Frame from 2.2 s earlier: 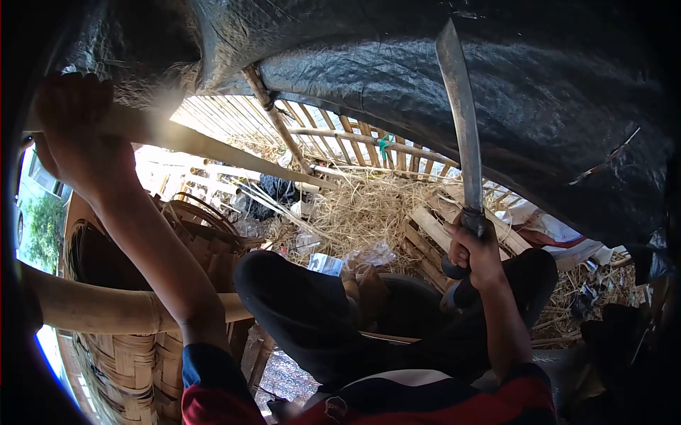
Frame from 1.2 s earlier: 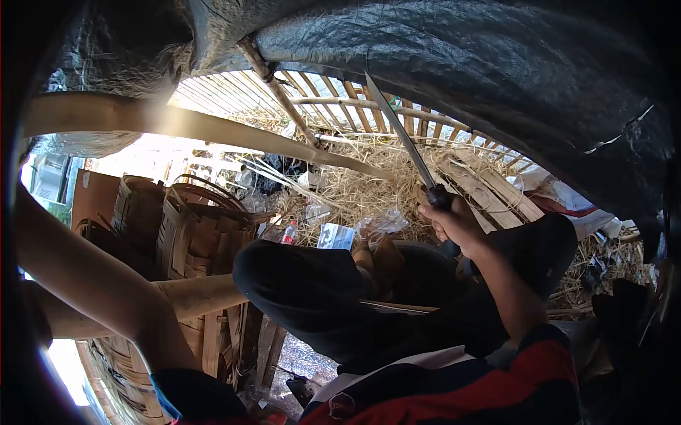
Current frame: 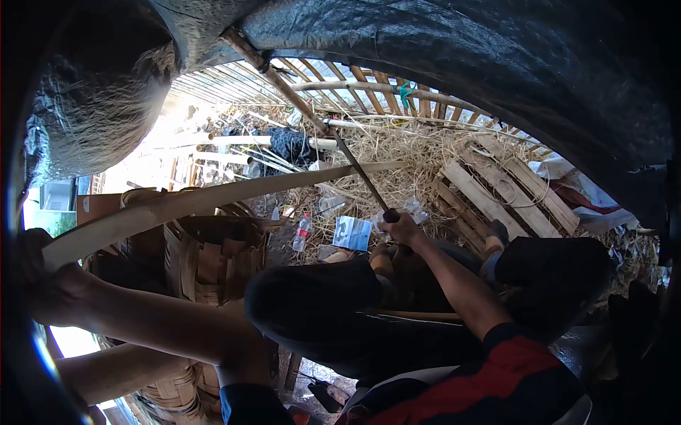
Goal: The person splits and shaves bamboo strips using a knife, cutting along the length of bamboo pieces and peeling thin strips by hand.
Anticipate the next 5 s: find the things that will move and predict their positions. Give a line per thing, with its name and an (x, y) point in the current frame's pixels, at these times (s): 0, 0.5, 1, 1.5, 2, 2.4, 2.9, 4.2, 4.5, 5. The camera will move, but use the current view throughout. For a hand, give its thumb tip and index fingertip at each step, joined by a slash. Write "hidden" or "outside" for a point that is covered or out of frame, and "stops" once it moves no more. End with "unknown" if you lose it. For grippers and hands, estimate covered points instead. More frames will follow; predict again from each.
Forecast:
machete with black handle: (368, 184) (386, 137) (356, 188) (387, 184) (363, 181) (354, 183) (376, 172) (445, 219) (447, 222) (451, 226)
wide flat bamboo strip: (218, 195) (217, 214) (227, 213) (228, 215) (229, 214) (233, 220) (234, 219) (240, 135) hidden hidden
right hand: (381, 226)/(388, 230) (383, 197)/(391, 197) (378, 221)/(383, 216) (402, 217)/(413, 216) (385, 219)/(391, 218) (381, 211)/(388, 207) (400, 206)/(409, 205) (452, 243)/(464, 238) unknown

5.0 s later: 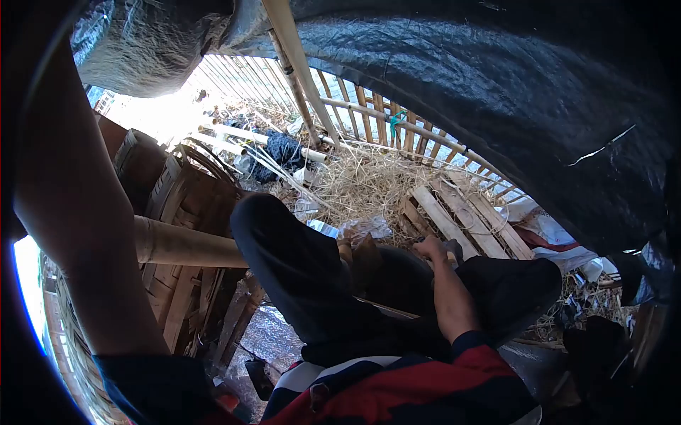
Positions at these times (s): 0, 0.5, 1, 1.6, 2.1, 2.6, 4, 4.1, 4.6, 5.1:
machete with black handle: (412, 228) (415, 232) (420, 236) (417, 241) (412, 244) (409, 249) (475, 190) (474, 186) (475, 180) (496, 187)
wide flat bamboo strip: hidden hidden (410, 136) (349, 181) stops

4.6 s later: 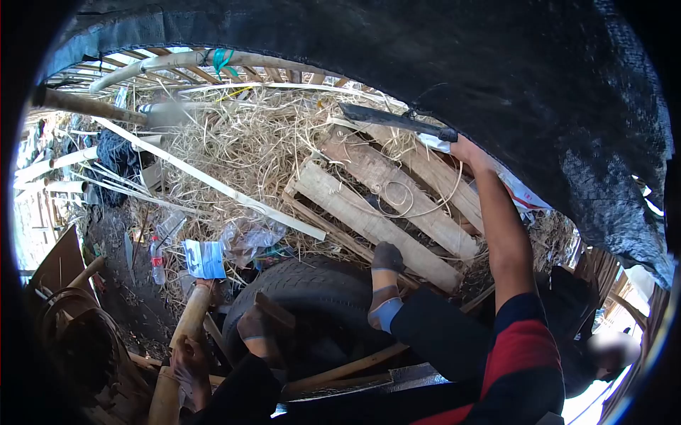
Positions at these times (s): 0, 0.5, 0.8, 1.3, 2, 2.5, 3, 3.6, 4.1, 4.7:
machete with black handle: (404, 122) (441, 127) (440, 128) (414, 121) (392, 132) (401, 218) (420, 290) (421, 240) (435, 202) (435, 224)
narrow bamboo strip: (346, 91) (346, 91) (346, 91) (341, 93) (339, 105) (341, 156) (404, 193) (407, 183) (428, 169) (400, 161)
black plastic tarp: (516, 69) (516, 69) (516, 69) (516, 69) (516, 69) (516, 69) (516, 69) (566, 101) hidden hidden
left hand: (188, 341)/(184, 336) (189, 342)/(185, 338) (190, 343)/(186, 339) (193, 347)/(190, 344) (189, 346)/(185, 342) (195, 348)/(190, 342) outside (466, 219)/(428, 176) unknown
right hand: (459, 138)/(456, 119) (449, 141)/(451, 129) (449, 142)/(455, 127) (450, 154)/(449, 136) (455, 165)/(450, 152) (466, 235)/(455, 220) (486, 290)/(479, 277) (462, 257)/(464, 247) (473, 224)/(471, 211) (474, 241)/(477, 228)

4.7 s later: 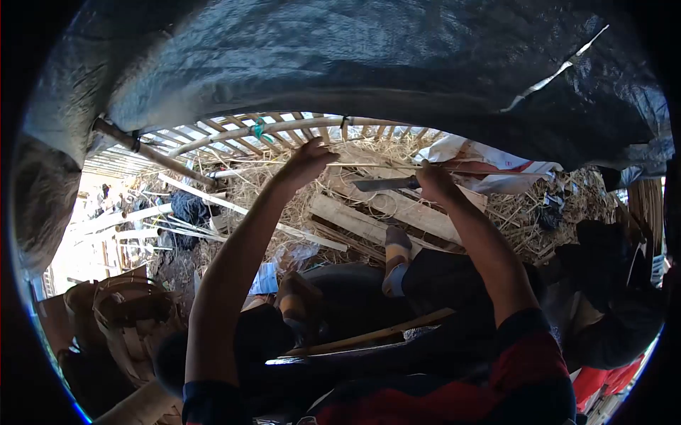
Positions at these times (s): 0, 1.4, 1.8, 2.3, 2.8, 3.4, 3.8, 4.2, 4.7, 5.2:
machete with black handle: (389, 184) (245, 301) (301, 160) (260, 203) (206, 278) (163, 291) (177, 272) (120, 309) (175, 254) (127, 295)
narrow bamboo strip: (378, 166) (40, 224) (75, 273) (106, 259) (127, 284) (134, 309) (135, 308) (142, 286) (138, 292) (130, 302)
right hand: (426, 189)/(424, 180) (330, 268)/(298, 255) (381, 224)/(399, 184) (330, 283)/(341, 257) (260, 329)/(268, 314) (199, 326)/(202, 314) (201, 293)/(207, 287) (174, 317)/(180, 310) (211, 278)/(220, 266) (176, 308)/(175, 297)

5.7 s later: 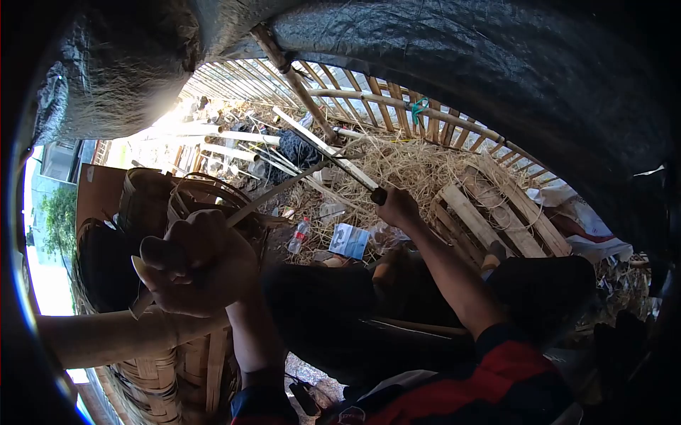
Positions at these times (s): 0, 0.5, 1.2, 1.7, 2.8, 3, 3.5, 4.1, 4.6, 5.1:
machete with black handle: (349, 172) (306, 178) (337, 179) (396, 207) (273, 171) (309, 178) (295, 179) (426, 231) (394, 188) (445, 157)
narrow bamboo strip: (257, 202) (253, 194) (246, 193) (242, 193) (235, 200) (236, 206) (239, 204) (240, 190) (167, 221) (116, 289)
left hand: (135, 273)/(181, 273) (125, 264)/(171, 273) (125, 262)/(168, 270) (120, 263)/(165, 266) (127, 265)/(174, 249) (131, 272)/(180, 258) (121, 260)/(169, 254) (128, 310)/(169, 244) unknown
right hand: (377, 204)/(384, 200) (353, 214)/(354, 206) (363, 205)/(369, 199) (414, 237)/(422, 234) (319, 219)/(324, 208) (340, 215)/(344, 210) (340, 219)/(341, 210) (423, 246)/(428, 251) (406, 230)/(414, 234) (438, 200)/(442, 205)

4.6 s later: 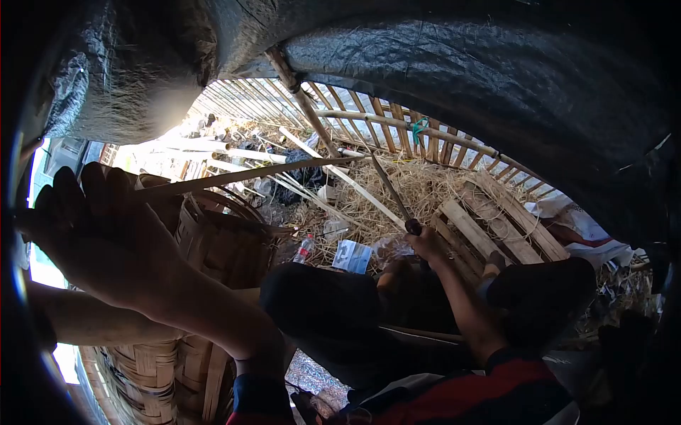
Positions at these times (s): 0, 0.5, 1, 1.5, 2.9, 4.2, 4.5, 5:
machete with black handle: (397, 199) (442, 166) (427, 168) (321, 221) (273, 234) (349, 195) (320, 206) (356, 199)
narrow bamboo strip: (218, 181) (154, 237) (258, 236) (263, 237) hidden (298, 216) (295, 209) (309, 196)
right hand: (408, 237)/(415, 242) (436, 204)/(441, 210) (428, 219)/(432, 220) (357, 267)/(362, 251) (346, 258)/(351, 247) (369, 243)/(373, 242) (366, 251)/(369, 245) (376, 242)/(383, 243)

